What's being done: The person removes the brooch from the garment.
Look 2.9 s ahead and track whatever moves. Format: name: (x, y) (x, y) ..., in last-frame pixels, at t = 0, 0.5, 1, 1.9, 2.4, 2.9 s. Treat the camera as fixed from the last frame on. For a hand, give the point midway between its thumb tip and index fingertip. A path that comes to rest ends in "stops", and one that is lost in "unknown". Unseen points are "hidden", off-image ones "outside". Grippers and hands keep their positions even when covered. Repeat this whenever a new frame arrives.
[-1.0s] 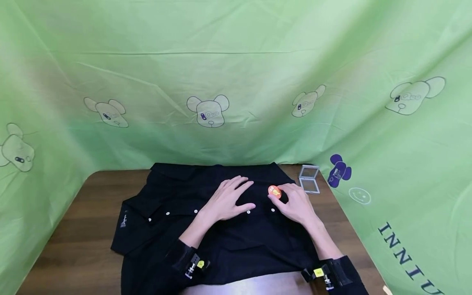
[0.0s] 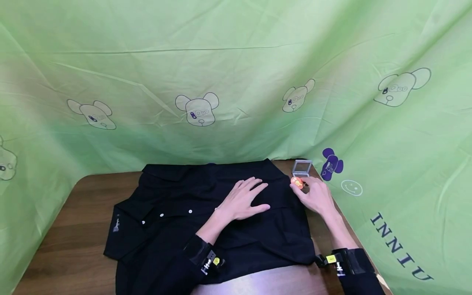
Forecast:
round red and yellow brooch: (297, 183) (303, 177) stops
right hand: (301, 185) (309, 179) stops

